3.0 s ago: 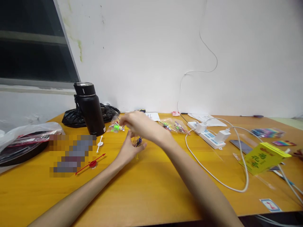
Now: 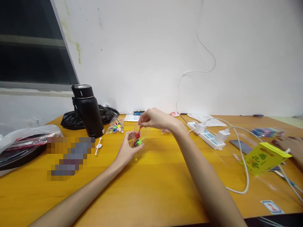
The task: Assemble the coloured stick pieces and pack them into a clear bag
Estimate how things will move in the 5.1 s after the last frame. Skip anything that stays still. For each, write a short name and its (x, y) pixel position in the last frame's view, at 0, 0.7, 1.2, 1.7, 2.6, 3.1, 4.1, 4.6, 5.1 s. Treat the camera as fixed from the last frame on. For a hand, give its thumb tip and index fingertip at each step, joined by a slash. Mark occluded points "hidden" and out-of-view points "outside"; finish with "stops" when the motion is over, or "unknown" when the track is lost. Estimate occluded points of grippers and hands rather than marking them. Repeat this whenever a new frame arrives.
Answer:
clear bag of coloured sticks: (138, 141) (137, 140) (140, 140) (137, 144) (138, 139) (137, 139) (139, 141) (143, 148) (143, 152)
black stick piece: hidden hidden hidden hidden hidden hidden (142, 143) (145, 152) (147, 159)
green stick piece: (139, 143) (138, 142) (140, 144) (140, 143) (139, 142) (140, 138) (139, 147) (143, 152) (145, 157)
red stick piece: (138, 136) (136, 137) (138, 139) (137, 139) (135, 138) (134, 138) (130, 140) (136, 149) (138, 156)
white stick piece: (98, 146) (98, 146) (98, 144) (112, 134) (136, 131) (136, 133) (136, 140) (141, 146) (144, 152)
left hand: (144, 143)/(137, 134) (143, 142)/(137, 134) (144, 146)/(137, 135) (143, 143)/(137, 134) (144, 142)/(137, 134) (138, 134)/(134, 128) (144, 142)/(140, 132) (145, 142)/(144, 134) (143, 138)/(144, 135)
right hand: (143, 124)/(140, 126) (138, 119)/(135, 121) (99, 153)/(91, 155) (120, 125)/(113, 127) (141, 122)/(140, 126) (145, 122)/(140, 124) (148, 124)/(142, 124) (151, 131)/(150, 129) (154, 129)/(153, 130)

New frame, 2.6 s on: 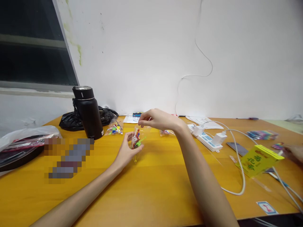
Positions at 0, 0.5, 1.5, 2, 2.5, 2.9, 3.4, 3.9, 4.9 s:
clear bag of coloured sticks: (137, 141) (137, 140) (138, 142) (142, 150) (143, 154) stops
black stick piece: hidden hidden (142, 145) (144, 154) (147, 160) stops
green stick piece: (138, 144) (140, 140) (138, 149) (142, 154) (145, 158) stops
red stick piece: (135, 139) (134, 140) (132, 142) (137, 150) (139, 157) (137, 155) stops
white stick piece: (137, 132) (136, 135) (136, 142) (141, 148) (144, 154) stops
left hand: (144, 144)/(137, 135) (137, 136)/(134, 130) (144, 144)/(140, 134) (145, 144)/(144, 136) (143, 140)/(143, 137) (140, 137)/(142, 136) (141, 137)/(141, 134) (137, 134)/(140, 133) (137, 134)/(140, 132)
right hand: (141, 124)/(140, 128) (145, 124)/(140, 126) (148, 126)/(142, 126) (151, 133)/(149, 131) (154, 131)/(153, 132) (153, 133)/(151, 130) (153, 134)/(151, 134) (150, 135)/(150, 131) (151, 134)/(150, 135)

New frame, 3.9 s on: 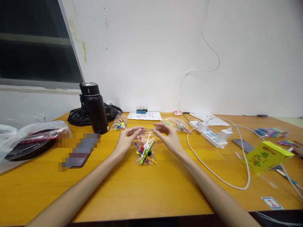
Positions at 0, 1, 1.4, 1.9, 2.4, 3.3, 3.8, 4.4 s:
clear bag of coloured sticks: (145, 149) (147, 148) (148, 146) (148, 141) (145, 135) (177, 121) (175, 121) (179, 121)
black stick piece: (149, 153) (150, 153) (152, 150) (151, 144) hidden hidden hidden hidden
green stick piece: (147, 152) (148, 151) (150, 149) (149, 143) (147, 138) hidden hidden hidden
red stick piece: (142, 149) (144, 148) (145, 146) (145, 139) hidden hidden hidden hidden
white stick piece: (146, 146) (147, 146) (149, 144) (149, 138) hidden hidden hidden hidden
left hand: (142, 129)/(144, 128) (142, 130)/(144, 127) (145, 134)/(147, 129) (149, 145)/(148, 134) (145, 136)/(144, 130) (137, 128)/(138, 127) (139, 132)/(139, 131) (125, 133)/(121, 124)
right hand: (154, 131)/(154, 126) (156, 130)/(154, 130) (157, 128)/(155, 128) (158, 127)/(155, 124) (148, 139)/(148, 132) (181, 122)/(183, 121) (179, 119)/(175, 117) (158, 141)/(154, 142)

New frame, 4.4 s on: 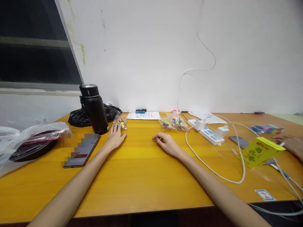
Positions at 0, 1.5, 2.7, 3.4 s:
second clear bag of coloured sticks: (120, 124) (145, 135) (145, 135) (139, 133)
left hand: (125, 133)/(120, 124) (140, 143)/(143, 125) (140, 141)/(141, 124) (133, 138)/(136, 121)
right hand: (157, 139)/(153, 140) (159, 134)/(155, 131) (163, 130)/(161, 130) (159, 135)/(154, 133)

